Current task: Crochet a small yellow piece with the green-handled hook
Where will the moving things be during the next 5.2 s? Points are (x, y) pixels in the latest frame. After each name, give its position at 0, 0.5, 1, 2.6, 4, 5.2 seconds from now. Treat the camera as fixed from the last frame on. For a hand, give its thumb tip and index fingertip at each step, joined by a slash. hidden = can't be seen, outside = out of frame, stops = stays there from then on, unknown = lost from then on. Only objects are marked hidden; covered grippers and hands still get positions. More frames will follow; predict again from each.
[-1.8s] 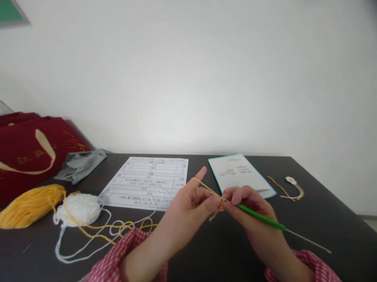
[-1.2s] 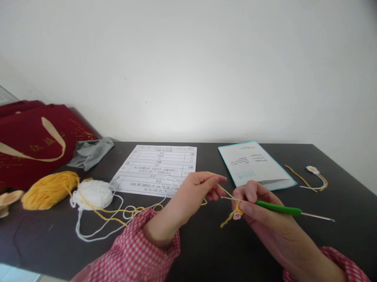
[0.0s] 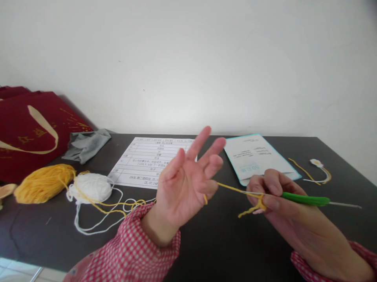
green-handled crochet hook: (302, 200) (307, 218) (281, 210) (295, 237) (268, 241) (309, 241)
small yellow crochet piece with working yarn: (261, 203) (254, 197) (242, 195) (233, 189) (234, 186) (236, 192)
left hand: (189, 141)/(210, 128) (262, 204)/(253, 170) (262, 203)/(245, 171) (230, 193)/(228, 168) (238, 188)/(220, 166) (229, 195)/(232, 180)
right hand: (261, 197)/(281, 201) (257, 196)/(276, 202) (285, 194)/(265, 199) (257, 202)/(250, 219) (237, 212)/(238, 211) (264, 211)/(256, 222)

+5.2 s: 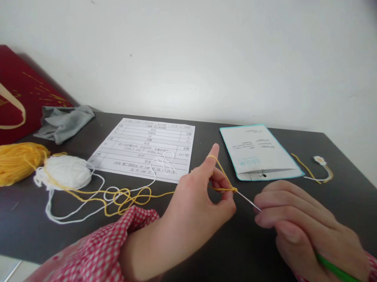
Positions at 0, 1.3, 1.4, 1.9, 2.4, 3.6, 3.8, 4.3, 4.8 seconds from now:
green-handled crochet hook: (331, 268) (349, 259) (353, 246) (300, 189) (320, 203) (296, 272) (303, 251) (323, 193) (280, 187)
small yellow crochet piece with working yarn: (234, 190) (228, 201) (229, 200) (231, 201) (230, 201) (234, 202) (234, 208) (237, 208) (231, 197)
left hand: (225, 193)/(231, 176) (233, 204)/(235, 172) (233, 205)/(238, 174) (233, 207)/(248, 181) (235, 208)/(248, 172) (248, 207)/(235, 174) (244, 218)/(242, 177) (252, 216)/(248, 181) (247, 200)/(214, 156)
right hand: (271, 220)/(255, 228) (282, 207)/(270, 236) (280, 189)/(268, 226) (265, 164)/(266, 206) (274, 173)/(268, 213) (230, 236)/(234, 222) outside/(259, 252) (286, 170)/(278, 219) (251, 165)/(249, 199)

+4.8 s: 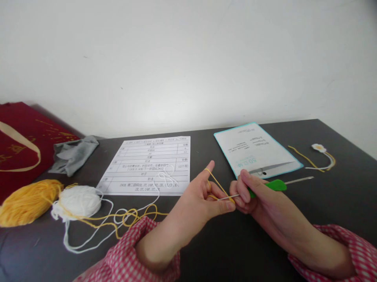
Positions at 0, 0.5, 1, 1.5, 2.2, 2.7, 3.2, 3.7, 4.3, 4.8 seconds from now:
green-handled crochet hook: (271, 186) (281, 177) (299, 187) (285, 243) (283, 245) (283, 259) outside outside (297, 186) (332, 223)
small yellow crochet piece with working yarn: (232, 202) (235, 206) (233, 203) (226, 195) (221, 188) (228, 189) (231, 198) (231, 197) (231, 203) (233, 207)
left hand: (244, 204)/(211, 163) (247, 214)/(217, 169) (246, 212)/(218, 170) (229, 196)/(209, 167) (223, 188)/(204, 162) (235, 189)/(205, 159) (241, 206)/(222, 165) (232, 194)/(229, 180) (236, 205)/(236, 195) (242, 211)/(238, 176)
right hand: (240, 169)/(247, 202) (243, 162)/(260, 200) (250, 169)/(263, 208) (237, 196)/(242, 222) (239, 205)/(239, 222) (235, 219)/(238, 223) (261, 266)/(247, 231) (254, 239)/(251, 236) (254, 167)/(263, 209) (261, 185)/(268, 225)

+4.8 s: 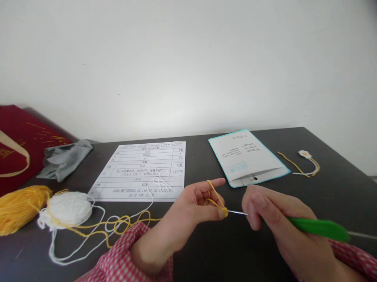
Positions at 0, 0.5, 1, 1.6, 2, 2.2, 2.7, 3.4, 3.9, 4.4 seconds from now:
green-handled crochet hook: (309, 226) (308, 272) (296, 206) (282, 196) (326, 246) (274, 191) (271, 195) (239, 222) (332, 233) (272, 209)
small yellow crochet piece with working yarn: (224, 212) (224, 214) (224, 212) (224, 216) (224, 217) (225, 218) (226, 202) (229, 219) (229, 232) (225, 201)
left hand: (232, 217)/(229, 181) (232, 218)/(231, 184) (230, 218)/(232, 184) (229, 222)/(235, 187) (228, 221)/(237, 185) (231, 221)/(236, 184) (236, 203)/(216, 167) (234, 228)/(233, 186) (234, 242)/(248, 207) (234, 205)/(221, 167)
right hand: (248, 191)/(256, 230) (257, 222)/(261, 253) (252, 182)/(260, 225) (247, 174)/(259, 219) (259, 202)/(263, 242) (242, 175)/(254, 211) (243, 175)/(249, 205) (249, 269)/(241, 247) (285, 209)/(282, 250) (237, 197)/(240, 210)

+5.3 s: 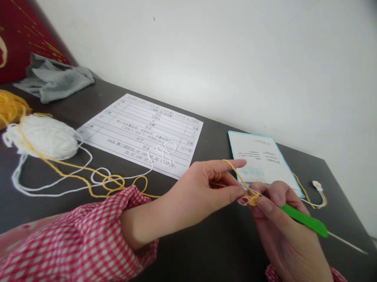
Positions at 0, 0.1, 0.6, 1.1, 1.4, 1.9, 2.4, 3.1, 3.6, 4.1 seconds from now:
green-handled crochet hook: (299, 218) (296, 217) (286, 216) (296, 219) (301, 214) (301, 219) (310, 229) hidden hidden hidden
small yellow crochet piece with working yarn: (253, 200) (249, 202) (245, 208) (247, 206) (254, 206) (252, 212) (259, 224) hidden hidden hidden
left hand: (251, 190)/(249, 164) (245, 189)/(248, 163) (236, 190)/(248, 185) (236, 176)/(243, 162) (206, 143)/(210, 144) (223, 176)/(254, 147) (269, 230)/(285, 165) unknown
right hand: (257, 200)/(276, 209) (255, 201)/(273, 209) (249, 206)/(262, 212) (249, 204)/(271, 211) (256, 203)/(275, 209) (256, 206)/(273, 211) (264, 217)/(278, 219) unknown

